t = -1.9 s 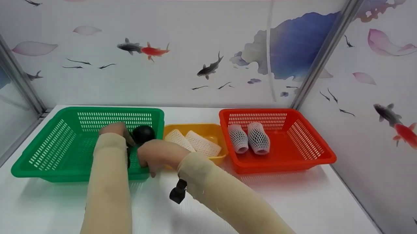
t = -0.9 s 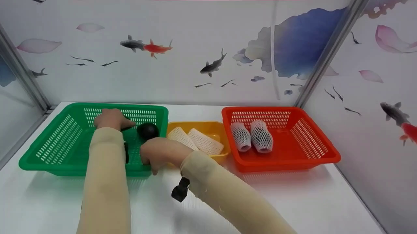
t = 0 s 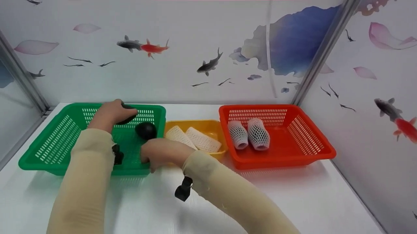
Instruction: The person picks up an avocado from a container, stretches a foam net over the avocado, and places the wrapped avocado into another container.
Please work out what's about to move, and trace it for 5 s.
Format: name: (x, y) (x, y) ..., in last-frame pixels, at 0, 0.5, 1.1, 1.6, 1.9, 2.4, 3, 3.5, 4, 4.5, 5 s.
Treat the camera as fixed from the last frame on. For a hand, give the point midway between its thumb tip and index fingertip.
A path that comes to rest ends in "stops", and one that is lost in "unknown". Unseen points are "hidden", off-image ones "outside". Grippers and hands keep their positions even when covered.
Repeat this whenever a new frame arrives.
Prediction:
dark avocado: (126, 114) (134, 115) (153, 118) (163, 124) (171, 126) (178, 132) (185, 139) (196, 159) (199, 172) (203, 177) (208, 178)
left hand: (133, 109) (145, 111) (162, 115) (172, 119) (177, 118) (183, 125) (189, 132) (196, 156) (200, 173) (203, 180) (208, 180)
right hand: (154, 170) (156, 150) (173, 140) (175, 131) (177, 126) (181, 130) (189, 140) (197, 160) (200, 174) (206, 178) (212, 178)

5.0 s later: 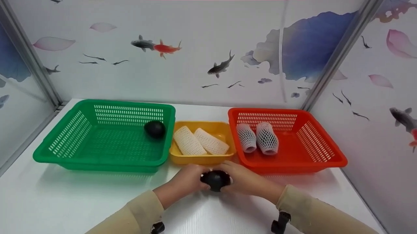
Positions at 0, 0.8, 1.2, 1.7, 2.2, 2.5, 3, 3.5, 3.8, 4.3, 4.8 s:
white foam net sleeve: (189, 142) (189, 142) (189, 142) (189, 142) (189, 142) (186, 142) (189, 140) (197, 137) (203, 136) (203, 145) (203, 147)
white foam net sleeve: (212, 142) (212, 142) (212, 142) (212, 142) (212, 142) (212, 142) (204, 134) (210, 129) (214, 125) (213, 134) (212, 141)
left hand: (214, 182) (212, 182) (210, 176) (205, 166) (202, 168) (202, 168) (203, 167) (204, 157) (203, 153) stops
right hand: (219, 180) (215, 180) (212, 174) (207, 160) (201, 158) (199, 160) (204, 152) (209, 145) (212, 144) (217, 145) (220, 152)

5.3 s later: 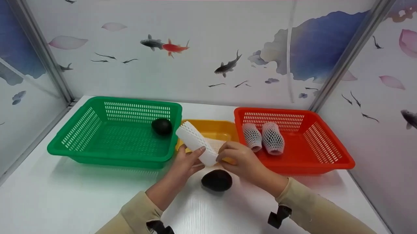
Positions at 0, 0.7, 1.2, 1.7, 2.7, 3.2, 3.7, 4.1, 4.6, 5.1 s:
dark avocado: (217, 180) (217, 180) (216, 180) (215, 181) (220, 173) (221, 166) (220, 163) (217, 163) (215, 163) (212, 163)
white foam net sleeve: (197, 144) (194, 153) (192, 154) (190, 154) (186, 149) (189, 150) (194, 151) (196, 151) (194, 149) (194, 147)
left hand: (202, 145) (197, 147) (194, 146) (193, 145) (189, 141) (191, 142) (196, 144) stops
right hand: (220, 163) (220, 173) (220, 179) (219, 182) (223, 173) (223, 166) (222, 164) (223, 164) (224, 166) (222, 167)

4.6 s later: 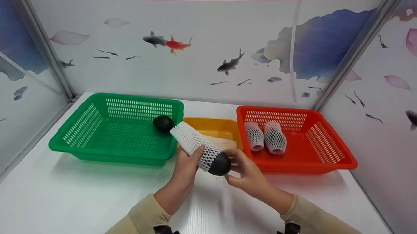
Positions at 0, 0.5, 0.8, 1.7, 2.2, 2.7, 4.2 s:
dark avocado: (216, 162) (213, 162) (212, 161) (210, 159) (211, 159) (211, 157) (220, 142)
white foam net sleeve: (196, 147) (196, 145) (197, 144) (197, 144) (203, 146) (207, 147) (220, 141)
left hand: (200, 141) (201, 142) (202, 141) (202, 142) (208, 145) (212, 147) (224, 144)
right hand: (226, 165) (224, 165) (222, 165) (224, 161) (222, 160) (223, 160) (233, 153)

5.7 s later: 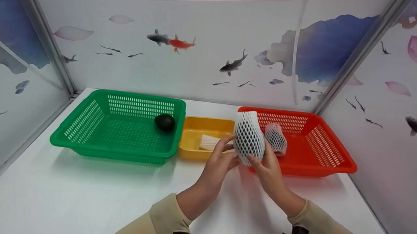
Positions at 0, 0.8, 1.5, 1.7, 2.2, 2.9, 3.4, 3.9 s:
dark avocado: (249, 140) (270, 141) (287, 141) (293, 140) (297, 137) (299, 136) (298, 133) (299, 131)
white foam net sleeve: (249, 138) (269, 140) (288, 141) (294, 139) (297, 137) (298, 135) (297, 132) (297, 130)
left hand: (241, 143) (261, 151) (267, 167) (266, 170) stops
right hand: (255, 144) (276, 144) (293, 143) (298, 141) (301, 139) (299, 137) (298, 135) (299, 133)

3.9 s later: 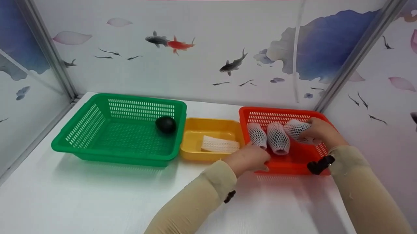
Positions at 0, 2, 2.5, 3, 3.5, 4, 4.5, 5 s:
dark avocado: (301, 132) (293, 139) (312, 148) stops
white foam net sleeve: (299, 131) (292, 139) (312, 147) stops
left hand: (270, 170) (270, 171) (270, 170) (269, 171) (271, 166) (244, 158) (218, 141) (194, 127)
right hand: (301, 132) (296, 137) (290, 135) (282, 132) (267, 137) (255, 147) (245, 154) (216, 158)

